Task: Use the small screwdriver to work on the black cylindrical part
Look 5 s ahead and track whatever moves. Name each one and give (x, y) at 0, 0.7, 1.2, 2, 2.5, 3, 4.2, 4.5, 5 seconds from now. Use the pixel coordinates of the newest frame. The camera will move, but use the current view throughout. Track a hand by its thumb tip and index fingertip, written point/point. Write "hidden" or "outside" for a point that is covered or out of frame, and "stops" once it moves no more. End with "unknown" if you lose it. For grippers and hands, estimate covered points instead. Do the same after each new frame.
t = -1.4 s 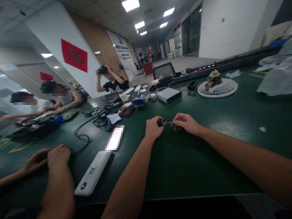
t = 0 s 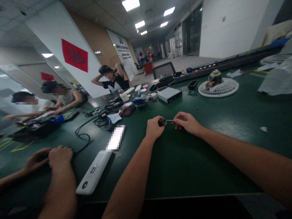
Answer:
black cylindrical part: (162, 122) (162, 122) (160, 123) (151, 120) (145, 119) (162, 123) (165, 125) (168, 127) (166, 123)
left hand: (163, 125)/(165, 121) (163, 125)/(165, 121) (162, 125)/(162, 121) (135, 126)/(130, 125) (149, 122)/(147, 120) (163, 124)/(165, 121) (167, 127)/(166, 122) (170, 131)/(171, 124) (168, 126)/(167, 121)
right hand: (174, 120)/(175, 120) (173, 121)/(175, 121) (172, 123)/(172, 123) (173, 121)/(173, 122) (176, 115)/(176, 116) (173, 117)/(172, 118) (172, 125)/(175, 122) (172, 126)/(174, 122) (174, 118)/(173, 117)

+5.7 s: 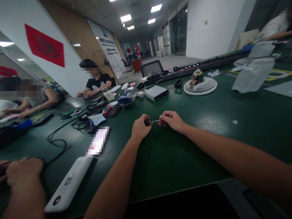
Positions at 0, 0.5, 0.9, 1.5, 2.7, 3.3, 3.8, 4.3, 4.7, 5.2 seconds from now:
black cylindrical part: (147, 122) (148, 122) (158, 125) (159, 123) (157, 122) (159, 122) (161, 125) (163, 128) (166, 128) (157, 121)
small screwdriver: (161, 120) (161, 120) (171, 120) (172, 118) (176, 110) (172, 114) (174, 113) (174, 114) (173, 115) (168, 115)
small round metal cap: (151, 122) (152, 122) (161, 125) (162, 121) (168, 117) (166, 120) (164, 122) (166, 126) (163, 124) (159, 121)
left hand: (151, 124)/(149, 120) (152, 124)/(151, 120) (162, 128)/(162, 123) (159, 127)/(160, 121) (161, 123)/(157, 123) (162, 124)/(157, 122) (164, 127)/(160, 125) (166, 130)/(162, 127) (166, 131)/(165, 127) (161, 122)/(159, 121)
right hand: (158, 116)/(157, 118) (158, 117)/(157, 118) (170, 119)/(170, 121) (178, 118)/(170, 117) (173, 108)/(174, 111) (166, 122)/(172, 119) (167, 123)/(173, 119) (167, 125)/(173, 119) (167, 127)/(172, 119) (174, 109)/(169, 117)

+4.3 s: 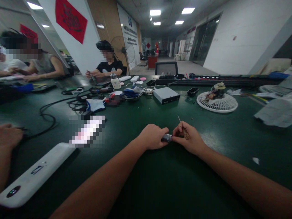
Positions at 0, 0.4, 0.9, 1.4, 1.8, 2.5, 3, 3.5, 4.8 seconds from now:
black cylindrical part: (166, 138) (169, 140) (160, 129) (161, 130) (161, 130) (160, 130) (160, 128) (160, 128) (160, 125)
small screwdriver: (183, 128) (183, 128) (177, 127) (176, 131) (174, 131) (173, 130) (174, 130) (174, 130) (177, 121)
small round metal cap: (170, 138) (166, 133) (162, 128) (163, 130) (163, 130) (160, 130) (161, 128) hidden hidden
left hand: (168, 142)/(165, 136) (168, 143)/(168, 139) (164, 130)/(162, 129) (162, 133)/(162, 130) (163, 133)/(162, 130) (165, 131)/(160, 131) (165, 130)/(159, 130) (163, 130)/(159, 130) (162, 127)/(159, 126)
right hand: (172, 138)/(181, 133) (171, 139)/(180, 133) (186, 121)/(177, 129) (177, 127)/(176, 132) (177, 128)/(175, 132) (176, 128)/(173, 131) (176, 127)/(173, 131) (174, 128)/(172, 132) (170, 122)/(169, 118)

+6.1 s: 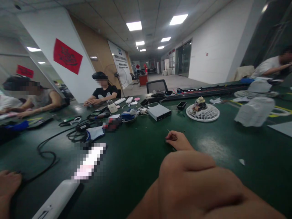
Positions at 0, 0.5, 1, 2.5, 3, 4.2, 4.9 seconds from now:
black cylindrical part: hidden (163, 149) (165, 144) (164, 144) (159, 142) stops
small screwdriver: (172, 134) (173, 136) hidden (172, 138) (173, 141) (173, 144) (173, 145)

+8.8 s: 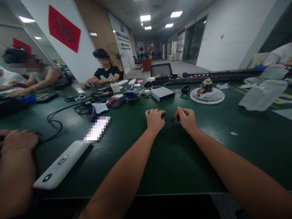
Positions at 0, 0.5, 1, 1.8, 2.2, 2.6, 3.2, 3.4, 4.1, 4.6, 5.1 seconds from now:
left hand: (162, 117)/(166, 113) (164, 114)/(162, 111) (160, 117)/(161, 111) (164, 118)/(168, 115) (164, 119)/(168, 116) (158, 117)/(161, 113) (160, 117)/(163, 114) stops
right hand: (176, 108)/(175, 113) (174, 113)/(174, 111) (171, 116)/(172, 114) (168, 115)/(170, 113) (169, 113)/(169, 113) (182, 103)/(173, 111) (177, 104)/(172, 111) (175, 105)/(171, 113) (176, 105)/(171, 113) (177, 105)/(172, 112) (174, 106)/(171, 112)

